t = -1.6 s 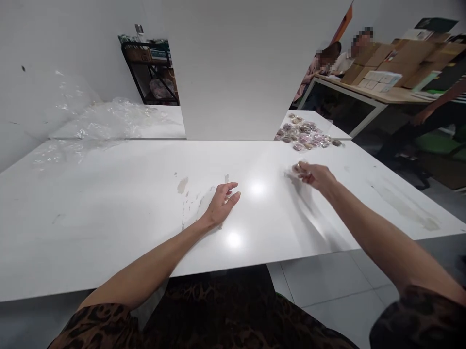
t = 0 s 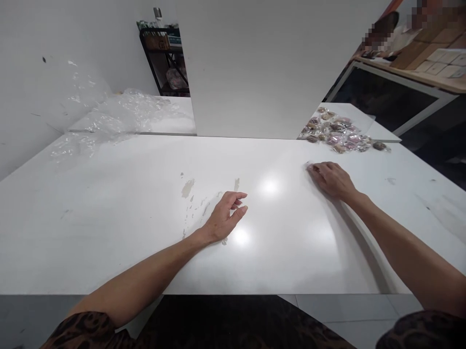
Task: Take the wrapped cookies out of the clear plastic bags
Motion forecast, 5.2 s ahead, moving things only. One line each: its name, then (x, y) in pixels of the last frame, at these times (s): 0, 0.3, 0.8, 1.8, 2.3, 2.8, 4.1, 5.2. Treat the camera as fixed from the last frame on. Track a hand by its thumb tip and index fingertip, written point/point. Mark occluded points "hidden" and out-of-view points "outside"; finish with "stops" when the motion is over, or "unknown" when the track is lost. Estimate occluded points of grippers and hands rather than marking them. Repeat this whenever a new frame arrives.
pink wrapped cookie: (311, 169) (316, 176) (316, 176) (308, 176) (322, 171) hidden hidden hidden
clear plastic bag: hidden (178, 143) (178, 143) (178, 143) (178, 143) (178, 143) hidden (211, 197)
right hand: (314, 169)/(314, 171) (338, 150)/(340, 148) unknown

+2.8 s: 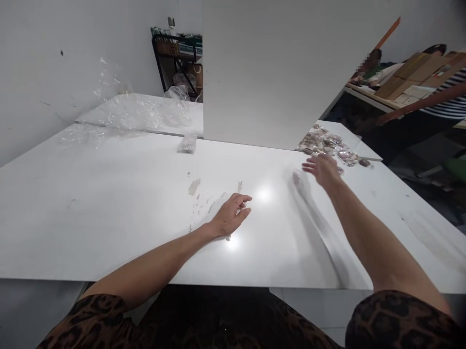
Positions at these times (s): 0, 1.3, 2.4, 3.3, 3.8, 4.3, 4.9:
clear plastic bag: (188, 144) hidden (222, 194) (210, 184) (206, 204) (202, 196) (197, 194)
right hand: (308, 154)/(315, 152) (222, 190)/(223, 188) (236, 183)/(234, 180) (224, 199)/(232, 180) (223, 211)/(219, 188) (240, 197)/(240, 194) (216, 203)/(217, 188)

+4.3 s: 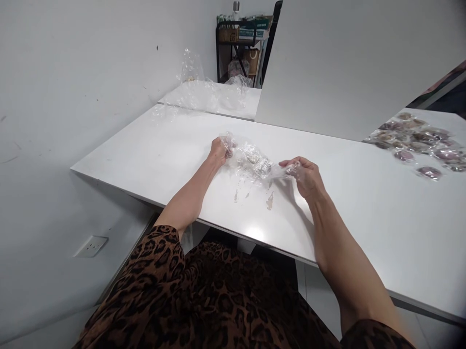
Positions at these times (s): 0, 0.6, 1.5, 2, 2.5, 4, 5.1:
clear plastic bag: (253, 162) (249, 160) (260, 159) (282, 165) (271, 177) (258, 157) (259, 163)
left hand: (234, 138)/(229, 139) (237, 139)/(229, 143) (267, 161)/(247, 161) (265, 145)/(251, 159) (261, 157)/(267, 156) (229, 117)/(235, 103) (233, 124)/(240, 108)
right hand: (288, 171)/(289, 168) (262, 174)/(264, 161) (286, 161)/(289, 159) (299, 168)/(304, 166) (283, 173)/(291, 173) (318, 185)/(318, 180) (269, 208)/(276, 206)

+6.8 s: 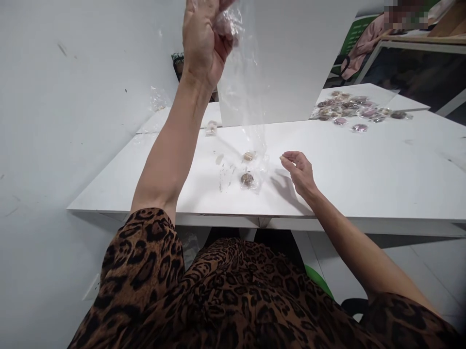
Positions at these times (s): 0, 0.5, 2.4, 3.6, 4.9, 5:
clear plastic bag: (240, 78) (226, 83) (172, 121) (167, 120) stops
clear plastic bag: (212, 128) (212, 128) (212, 128) (249, 149) (242, 161) (245, 160)
left hand: (203, 7)/outside (186, 51)/(193, 15) (181, 134)/(173, 133) (236, 149)/(249, 151) (229, 143)/(241, 149) (231, 144)/(243, 150)
right hand: (281, 158)/(283, 155) (259, 130)/(261, 131) (240, 160)/(238, 163) (253, 146)/(253, 144) (248, 149)/(252, 147) (255, 142)/(259, 149)

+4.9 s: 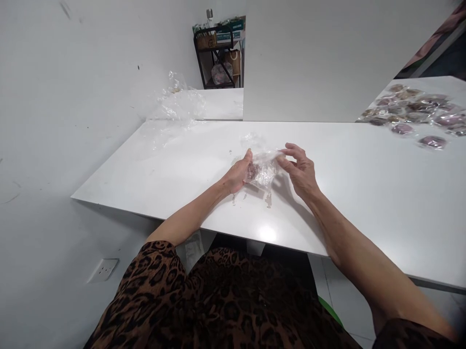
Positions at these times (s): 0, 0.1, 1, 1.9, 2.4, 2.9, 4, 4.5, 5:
clear plastic bag: (263, 170) (268, 169) (266, 165) (257, 170) (258, 177) (249, 166) (270, 111) (335, 129) (318, 180)
left hand: (250, 147)/(264, 154) (254, 148)/(267, 156) (255, 150)/(270, 151) (247, 150)/(256, 154) (248, 146)/(253, 136) (256, 128)/(262, 114) outside unknown
right hand: (276, 158)/(280, 155) (287, 150)/(289, 159) (289, 148)/(283, 153) (276, 187)/(279, 187) (267, 168)/(268, 158) (281, 157)/(287, 154) (291, 150)/(290, 151) (294, 171)/(288, 160) (312, 140)/(310, 151)

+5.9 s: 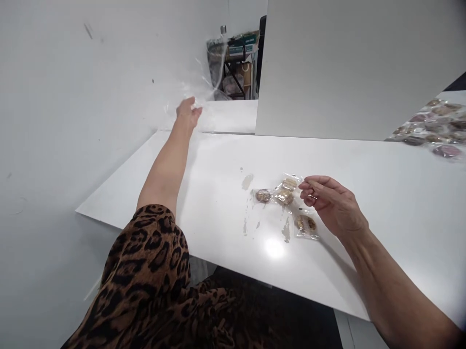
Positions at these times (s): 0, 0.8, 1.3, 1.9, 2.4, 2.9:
clear plastic bag: (195, 85) (193, 112) stops
dark brown wrapped cookie: (262, 196) (265, 195) (271, 179) (281, 204) (285, 203) (285, 203)
pale yellow wrapped cookie: (290, 182) (290, 182) (290, 182) (290, 182) (285, 192) (289, 193)
golden brown wrapped cookie: (306, 225) (306, 225) (310, 215) (301, 205) (292, 207) (290, 207)
left hand: (187, 90)/(196, 100) (272, 205)/(264, 190) (283, 188)/(274, 178) (292, 215)/(286, 209) (292, 218)/(284, 176) (295, 216)/(296, 196)
right hand: (311, 184)/(309, 181) (299, 195)/(305, 191) (299, 223)/(302, 209) (289, 201)/(300, 202) (293, 207)/(301, 194) (294, 197)/(283, 202)

